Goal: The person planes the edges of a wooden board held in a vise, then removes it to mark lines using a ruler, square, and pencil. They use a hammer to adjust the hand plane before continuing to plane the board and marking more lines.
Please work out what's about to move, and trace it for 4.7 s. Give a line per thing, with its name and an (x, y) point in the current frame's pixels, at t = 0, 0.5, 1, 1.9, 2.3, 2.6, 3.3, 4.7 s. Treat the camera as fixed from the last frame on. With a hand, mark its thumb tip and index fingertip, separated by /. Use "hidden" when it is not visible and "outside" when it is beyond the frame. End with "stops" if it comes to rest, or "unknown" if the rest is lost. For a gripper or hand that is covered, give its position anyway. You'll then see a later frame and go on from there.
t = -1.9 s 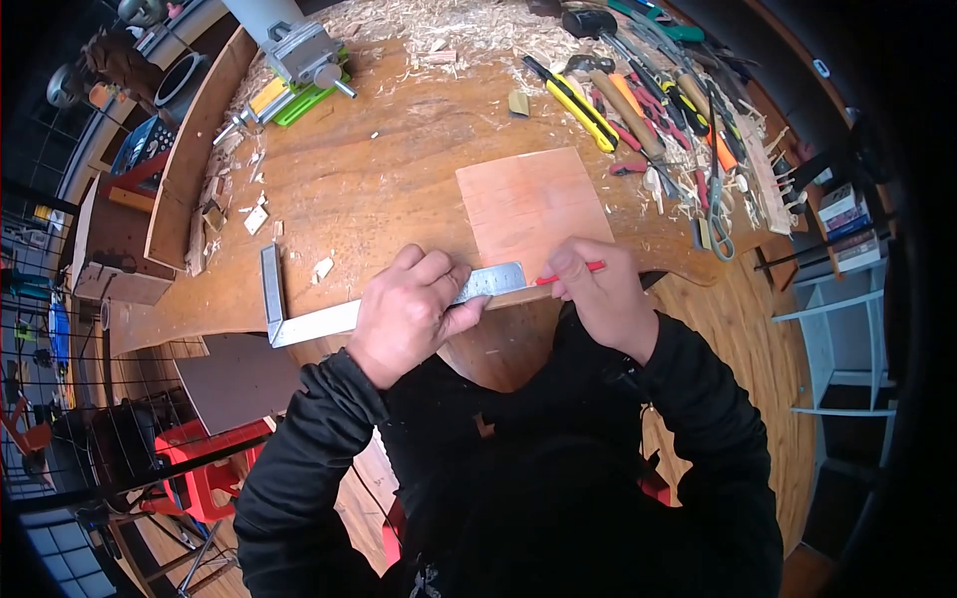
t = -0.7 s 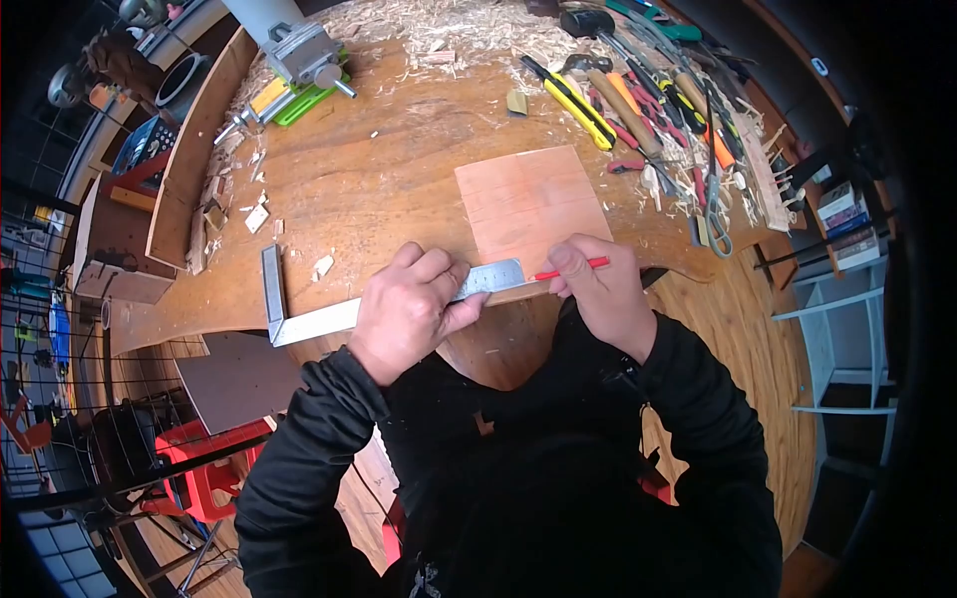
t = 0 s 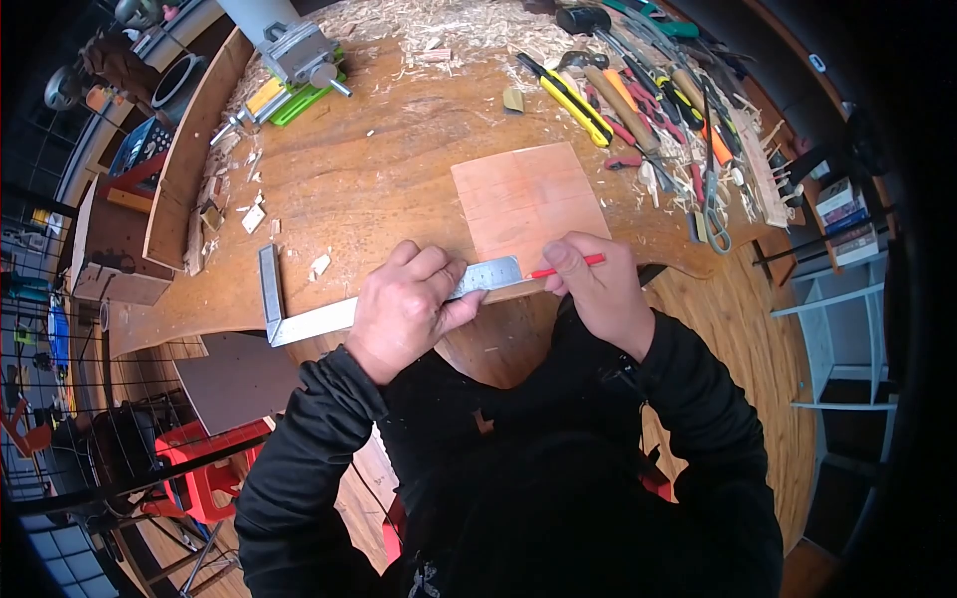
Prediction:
square plywood board: (531, 214) (531, 214) (531, 214) (532, 213) (532, 216) (533, 217) (536, 244) (528, 248)
metal try square: (344, 315) (344, 314) (343, 316) (282, 324) (285, 343) (306, 338) (307, 247) (320, 237)
red pencil: (565, 266) (562, 267) (581, 251) (629, 192) (577, 165) (579, 169) (587, 194) (518, 165)
left hand: (473, 297)/(462, 272) (473, 296)/(462, 271) (471, 297)/(462, 273) (407, 273)/(394, 249) (406, 290)/(392, 265) (431, 297)/(419, 271) (438, 203)/(419, 191) (444, 210)/(421, 201)
right hand: (547, 243)/(545, 272) (541, 246)/(540, 273) (567, 226)/(555, 260) (604, 214)/(600, 177) (572, 242)/(556, 151) (572, 248)/(559, 158) (585, 276)/(567, 182) (500, 151)/(504, 177)

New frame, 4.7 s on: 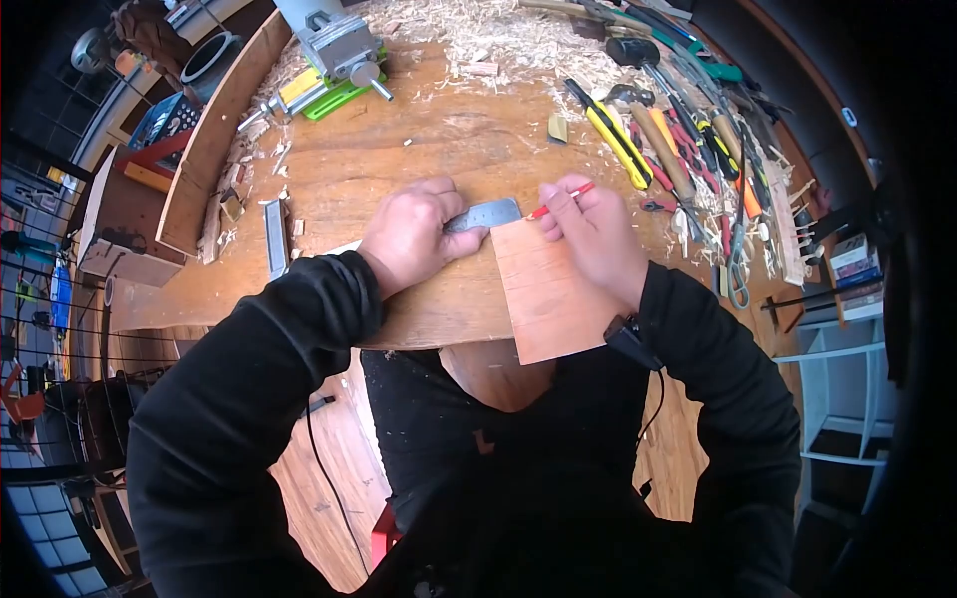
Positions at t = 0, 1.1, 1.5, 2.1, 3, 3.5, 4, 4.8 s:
square plywood board: (559, 287) (559, 287) (559, 287) (559, 287) (559, 287) (559, 287) (559, 287) (528, 285)
metal try square: (347, 248) (347, 246) (346, 246) (347, 247) (347, 245) (346, 246) (348, 246) (375, 365)
red pencil: (559, 202) (556, 205) (556, 200) (556, 200) (555, 199) (555, 199) (607, 193) (604, 311)
left hand: (478, 237)/(455, 223) (477, 237)/(458, 217) (478, 237)/(454, 222) (478, 238)/(456, 223) (478, 237)/(457, 220) (478, 238)/(454, 223) (476, 237)/(462, 215) (518, 362)/(511, 338)
right hand: (544, 186)/(543, 212) (541, 192)/(538, 212) (541, 187)/(538, 210) (541, 188)/(539, 209) (539, 187)/(539, 212) (541, 186)/(539, 212) (594, 185)/(578, 199) (582, 363)/(597, 293)

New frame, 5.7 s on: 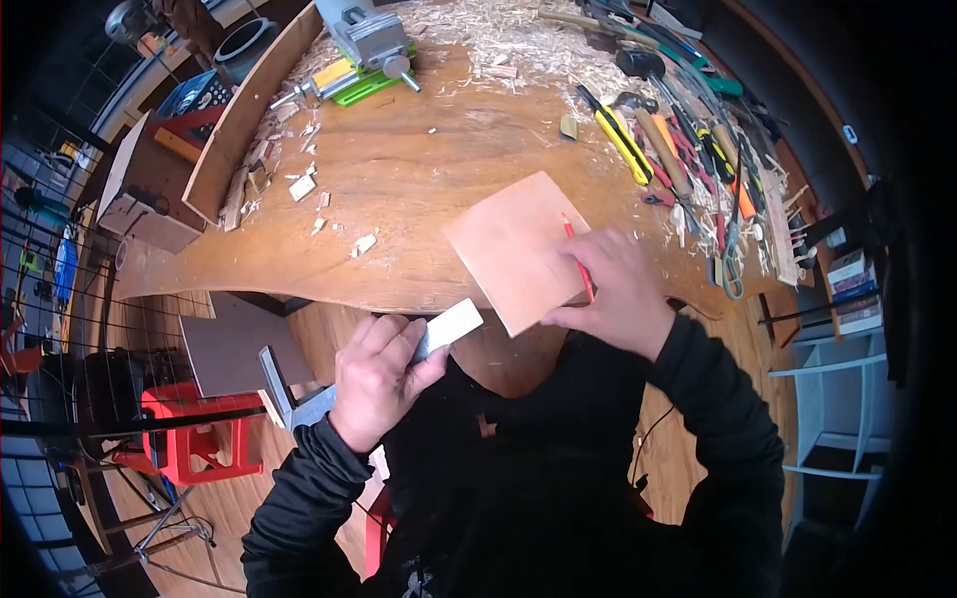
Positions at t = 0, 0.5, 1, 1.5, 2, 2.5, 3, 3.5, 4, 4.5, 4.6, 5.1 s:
square plywood board: (526, 250) (522, 248) (524, 260) (522, 279) (521, 280) (518, 285) (518, 285) (518, 285) (518, 285) (518, 285) (518, 285) (520, 277)
metal try square: (323, 404) (317, 357) (326, 359) (316, 327) (319, 324) (319, 324) (319, 324) (319, 324) (320, 324) (319, 324) (319, 324) (304, 332)
red pencil: (579, 259) (551, 258) (560, 251) (554, 282) (561, 274) (507, 197) (496, 213) (500, 209) (496, 217) (512, 201) (532, 203) (581, 285)
left hand: (440, 351)/(423, 326) (432, 289)/(413, 274) (435, 284)/(417, 273) (431, 272)/(413, 259) (430, 272)/(413, 256) unknown
right hand: (555, 322)/(557, 259) (532, 321)/(539, 247) (537, 326)/(550, 237) (510, 338)/(553, 260) (529, 329)/(563, 253) (490, 196)/(490, 216) (481, 214)/(484, 231) (484, 207)/(483, 228) (480, 213)/(482, 229) (498, 202)/(489, 213) (522, 212)/(510, 211) (563, 340)/(564, 281)

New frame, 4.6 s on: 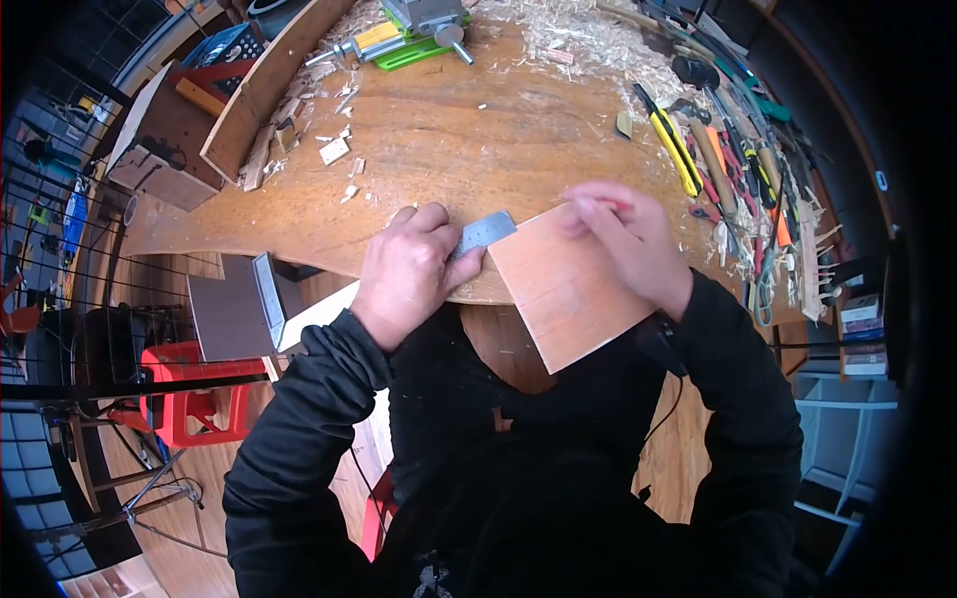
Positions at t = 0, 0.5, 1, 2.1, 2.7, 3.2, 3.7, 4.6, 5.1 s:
square plywood board: (570, 283) (568, 276) (561, 265) (554, 258) (553, 251) (544, 239) stops
metal try square: (344, 302) (327, 310) (348, 351) (358, 342) (359, 355) (353, 335) (354, 336) (353, 337) (336, 352)
red pencil: (592, 200) (628, 293) (619, 285) (613, 281) (608, 278) (597, 259) (580, 291) (587, 285) (640, 319)
left hand: (476, 256)/(452, 249) (457, 250)/(440, 233) (477, 315)/(467, 290) (490, 322)/(484, 293) (489, 340)/(486, 308) (486, 321)/(479, 294) (481, 321)/(477, 292) (483, 321)/(479, 292) (477, 315)/(465, 289)
right hand: (581, 208)/(566, 205) (601, 347)/(611, 286) (586, 337)/(603, 278) (576, 328)/(595, 275) (571, 321)/(591, 269) (562, 305)/(581, 251) (570, 290)/(561, 295) (577, 277)/(567, 290) (641, 291)/(614, 301)

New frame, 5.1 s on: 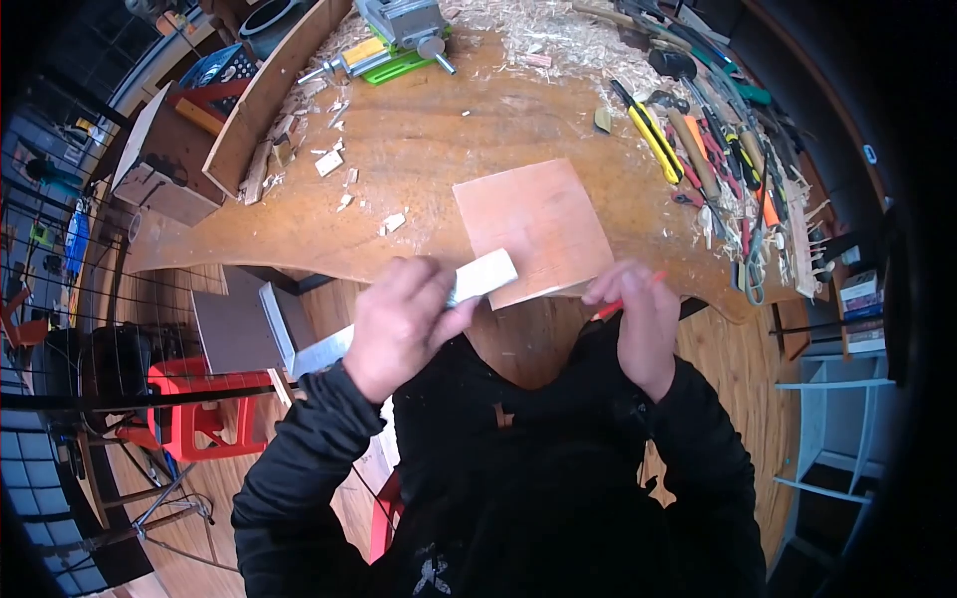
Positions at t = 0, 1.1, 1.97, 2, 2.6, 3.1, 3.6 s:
metal try square: (336, 347) (504, 296) (509, 288) (510, 289) (509, 289) stops
red pencil: (624, 300) (546, 354) (553, 350) (554, 350) (554, 350) (553, 349) (614, 294)
left hand: (467, 307)/(455, 282) (499, 250)/(472, 186) (503, 265)/(479, 206) (503, 265)/(479, 207) (507, 287)/(479, 206) (508, 292)/(479, 202) (509, 296)/(479, 204)
right hand: (622, 273)/(598, 285) (508, 360)/(498, 360) (517, 357)/(502, 353) (518, 358)/(502, 353) (518, 357)/(500, 353) (518, 357)/(501, 353) (621, 263)/(594, 286)

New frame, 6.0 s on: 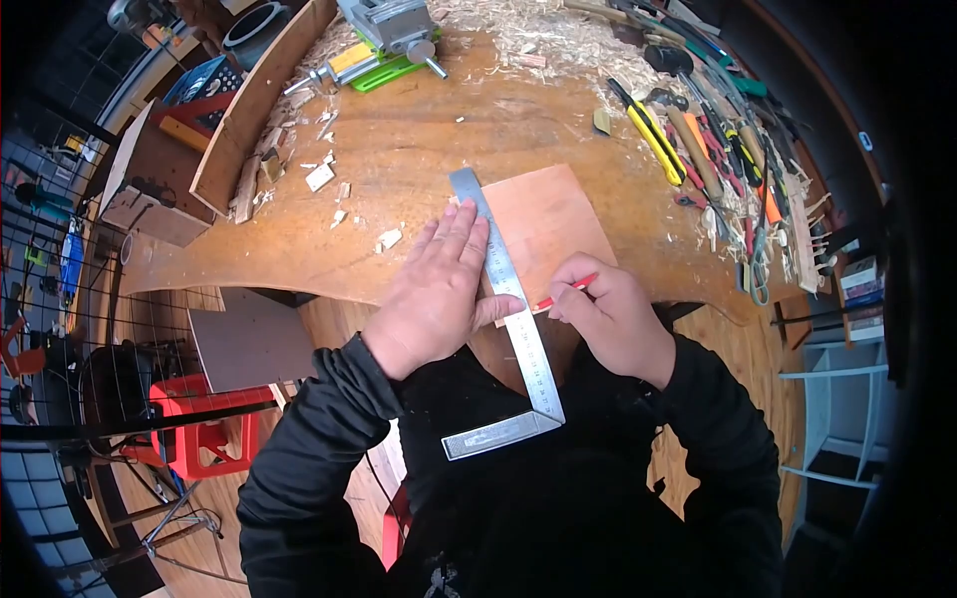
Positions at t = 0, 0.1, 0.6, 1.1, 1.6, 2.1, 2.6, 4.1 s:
metal try square: (513, 300) (513, 300) (510, 295) (508, 293) (510, 293) (511, 295) (609, 240) (561, 284)
red pencil: (565, 293) (565, 292) (532, 245) (502, 161) (506, 168) (578, 313) hidden hidden
left hand: (514, 310)/(477, 217) (514, 310)/(477, 217) (513, 308)/(477, 218) (516, 309)/(476, 215) (515, 310)/(476, 215) (514, 311)/(476, 219) (493, 331)/(451, 229) (536, 288)/(512, 199)
right hand: (560, 290)/(556, 298) (556, 291)/(553, 298) (518, 240)/(527, 261) (488, 156)/(488, 170) (493, 169)/(492, 178) (564, 303)/(570, 322) (635, 307)/(625, 320) (576, 334)/(564, 345)

